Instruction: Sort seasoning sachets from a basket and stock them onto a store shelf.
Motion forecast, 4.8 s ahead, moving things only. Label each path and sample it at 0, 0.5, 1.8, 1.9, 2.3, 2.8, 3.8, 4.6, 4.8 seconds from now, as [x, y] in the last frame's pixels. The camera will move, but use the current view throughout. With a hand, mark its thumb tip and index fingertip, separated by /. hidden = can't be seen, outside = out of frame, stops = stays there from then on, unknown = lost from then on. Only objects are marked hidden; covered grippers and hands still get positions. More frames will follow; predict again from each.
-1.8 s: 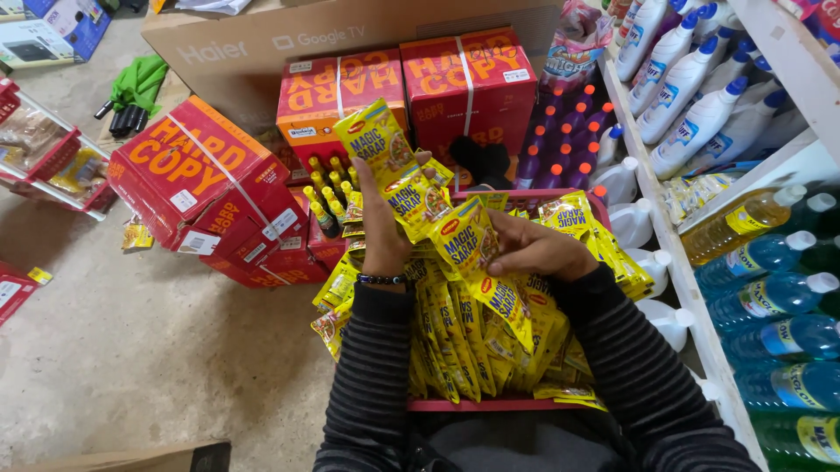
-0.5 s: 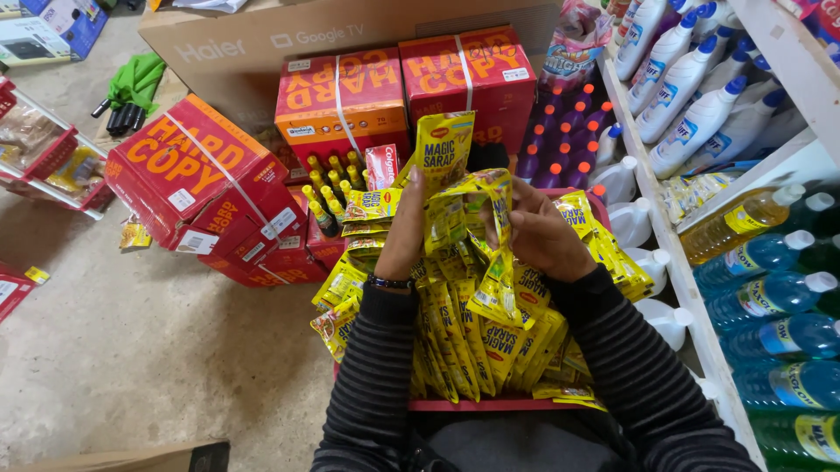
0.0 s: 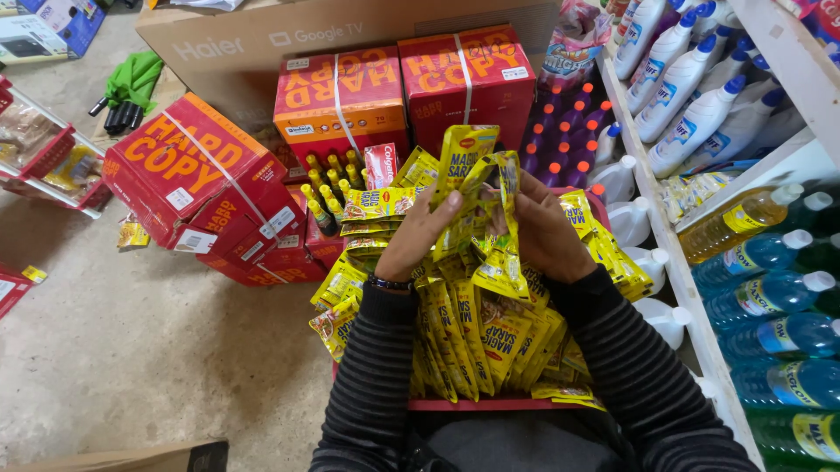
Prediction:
bundle of yellow Magic Sarap sachet strips: [475, 197] [445, 193] [479, 188] [475, 187] [473, 179] [470, 177] [368, 189] [382, 207] [365, 205]
left hand: [459, 191]/[472, 178] [409, 164]/[443, 161] [452, 179]/[475, 173] [452, 181]/[476, 175] [447, 182]/[472, 180] [451, 185]/[472, 178] [319, 178]/[347, 147] [325, 168]/[363, 141] [313, 170]/[357, 141]
right hand: [517, 196]/[493, 166] [499, 243]/[468, 239] [495, 207]/[494, 165] [496, 206]/[493, 168] [489, 202]/[490, 183] [489, 196]/[498, 178] [491, 229]/[491, 212] [460, 256]/[455, 222] [434, 278]/[434, 234]

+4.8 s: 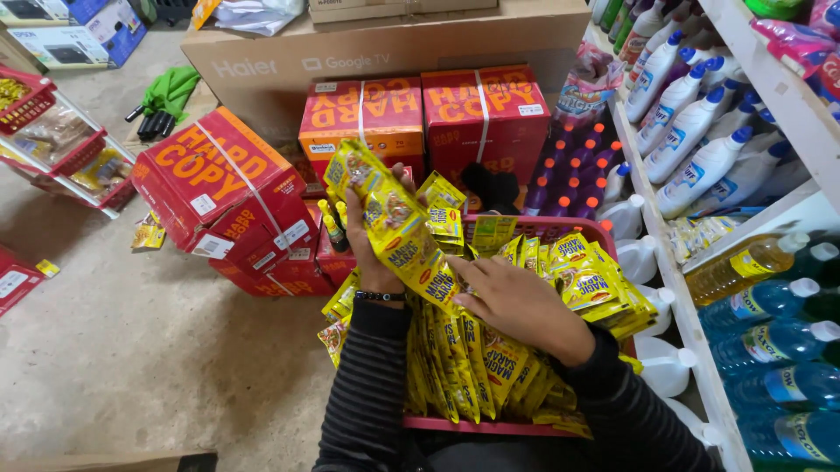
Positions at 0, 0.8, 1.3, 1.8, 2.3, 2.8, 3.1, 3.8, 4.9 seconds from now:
bundle of yellow Magic Sarap sachet strips: [394, 226] [423, 236] [439, 215] [450, 218] [444, 223] [429, 238] [434, 236] [445, 237] [464, 215]
left hand: [349, 189]/[391, 166] [364, 188]/[413, 174] [397, 190]/[441, 184] [407, 190]/[450, 175] [400, 188]/[445, 171] [362, 195]/[402, 171] [363, 193]/[404, 168] [356, 196]/[393, 174] [430, 202]/[456, 199]
right hand: [456, 300]/[457, 258] [484, 284]/[465, 247] [495, 249]/[486, 215] [492, 252]/[486, 207] [478, 250]/[474, 232] [493, 282]/[479, 267] [500, 282]/[484, 258] [549, 306]/[524, 269] [521, 240]/[498, 222]

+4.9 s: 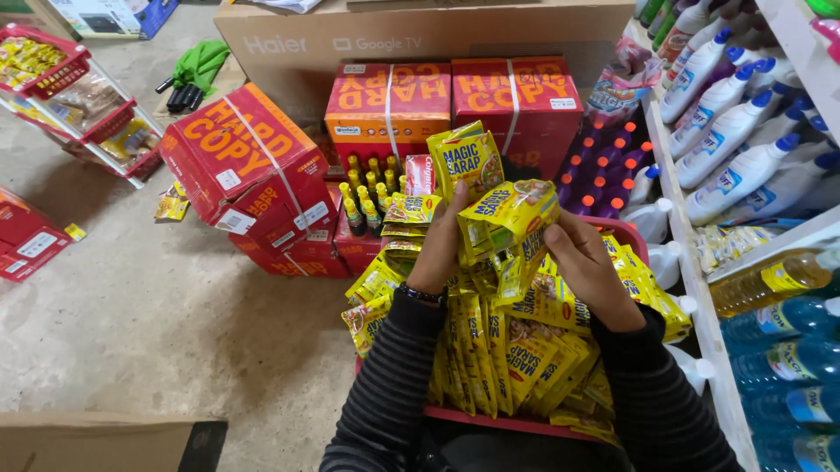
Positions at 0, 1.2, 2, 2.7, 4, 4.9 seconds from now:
bundle of yellow Magic Sarap sachet strips: [491, 199] [509, 206] [512, 206] [520, 211] [480, 235] [485, 235]
left hand: [458, 184]/[484, 183] [492, 210]/[510, 197] [505, 214]/[513, 202] [536, 245]/[520, 197] [412, 187]/[451, 168] [414, 186]/[457, 164]
right hand: [549, 229]/[525, 209] [562, 219]/[552, 202] [544, 220]/[556, 186] [543, 237]/[543, 195] [682, 330]/[674, 305] [547, 231]/[537, 227]

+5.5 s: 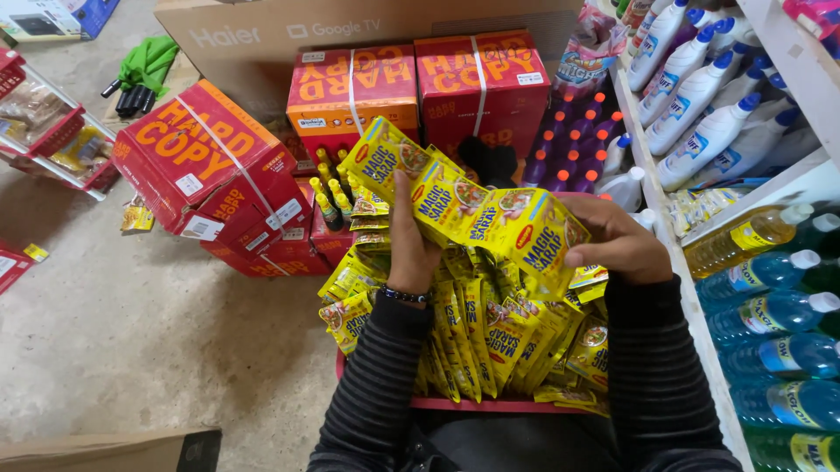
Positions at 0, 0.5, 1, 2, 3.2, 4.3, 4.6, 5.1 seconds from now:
bundle of yellow Magic Sarap sachet strips: [467, 212] [465, 200] [470, 196] [479, 197] [492, 204] [500, 197] [501, 197] [489, 201]
left hand: [394, 176]/[426, 162] [431, 182]/[440, 171] [442, 184]/[451, 171] [448, 186]/[484, 185] [466, 194]/[480, 176] [469, 207]/[457, 160] [471, 206]/[467, 162] [479, 210]/[475, 177]
right hand: [568, 268]/[529, 222] [541, 232]/[521, 172] [561, 225]/[543, 173] [514, 199]/[520, 158] [517, 191]/[487, 180] [509, 215]/[530, 162] [513, 212]/[536, 160] [498, 225]/[527, 166]

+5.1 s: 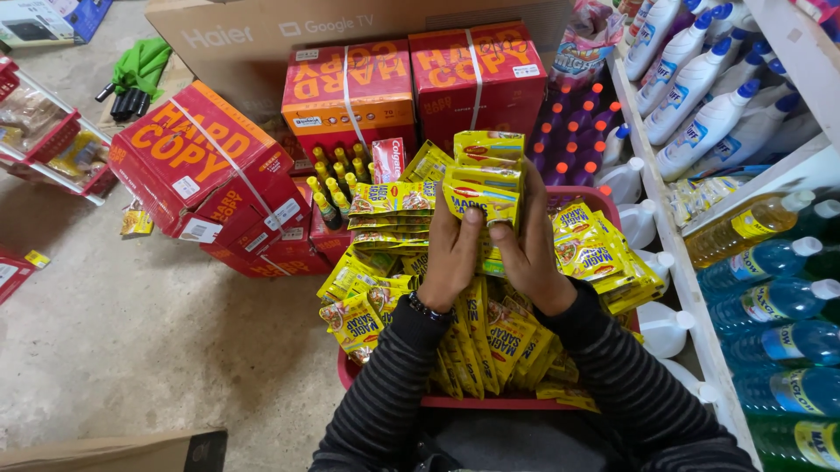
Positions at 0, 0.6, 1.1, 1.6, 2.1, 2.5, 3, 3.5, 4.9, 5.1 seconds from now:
bundle of yellow Magic Sarap sachet strips: [484, 194] [496, 203] [502, 206] [500, 206] [499, 206] [493, 203] [497, 202] [496, 202] [703, 204] [810, 212]
left hand: [475, 204]/[471, 170] [495, 222]/[458, 168] [502, 226]/[467, 169] [498, 221]/[467, 171] [494, 220]/[463, 172] [490, 216]/[460, 171] [490, 219]/[458, 170] [491, 218]/[463, 175] [595, 289]/[584, 192] [661, 287]/[686, 212]
right hand: [494, 219]/[522, 158] [512, 227]/[523, 170] [514, 224]/[518, 175] [510, 216]/[515, 177] [509, 214]/[514, 175] [505, 221]/[518, 165] [512, 215]/[514, 171] [505, 214]/[508, 177] [719, 233]/[760, 169] outside

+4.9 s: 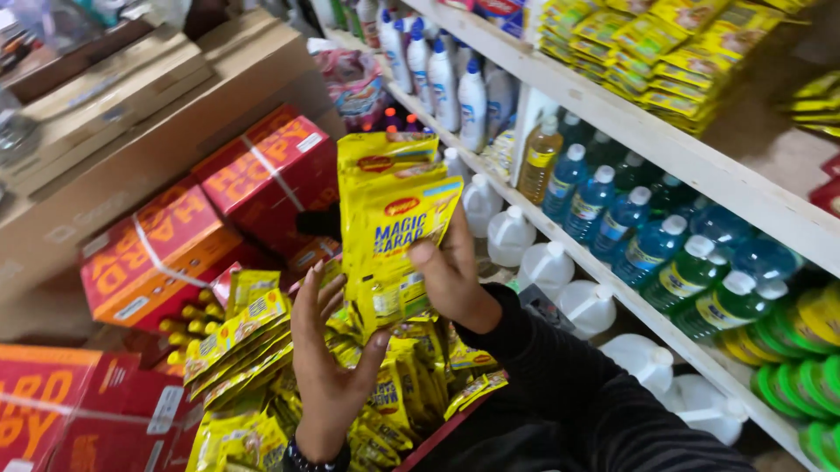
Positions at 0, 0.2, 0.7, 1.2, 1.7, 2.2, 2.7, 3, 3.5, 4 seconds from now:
bundle of yellow Magic Sarap sachet strips: [394, 229] [466, 190] [660, 60] [803, 67] [749, 102] [743, 104] [750, 91] [757, 91] [761, 86] [771, 76]
small loose pile of yellow sachets: [816, 102] [816, 102] [816, 102] [816, 102] [816, 102] [816, 102] [816, 102] [816, 102] outside outside
left hand: [385, 330]/[309, 272] [426, 297]/[390, 239] [577, 161]/[577, 110] [733, 134]/[728, 89] [730, 174]/[736, 110] [736, 179]/[755, 120] [721, 189]/[753, 118] [715, 173]/[749, 122] [767, 151]/[789, 108] [770, 133]/[788, 99]
right hand: [412, 247]/[416, 180] [492, 195]/[493, 144] [702, 42]/[672, 37] outside/[828, 30] [781, 69]/[791, 77] [772, 76]/[793, 79] [768, 82]/[807, 68] [782, 82]/[821, 71] [832, 88]/outside [826, 88]/outside

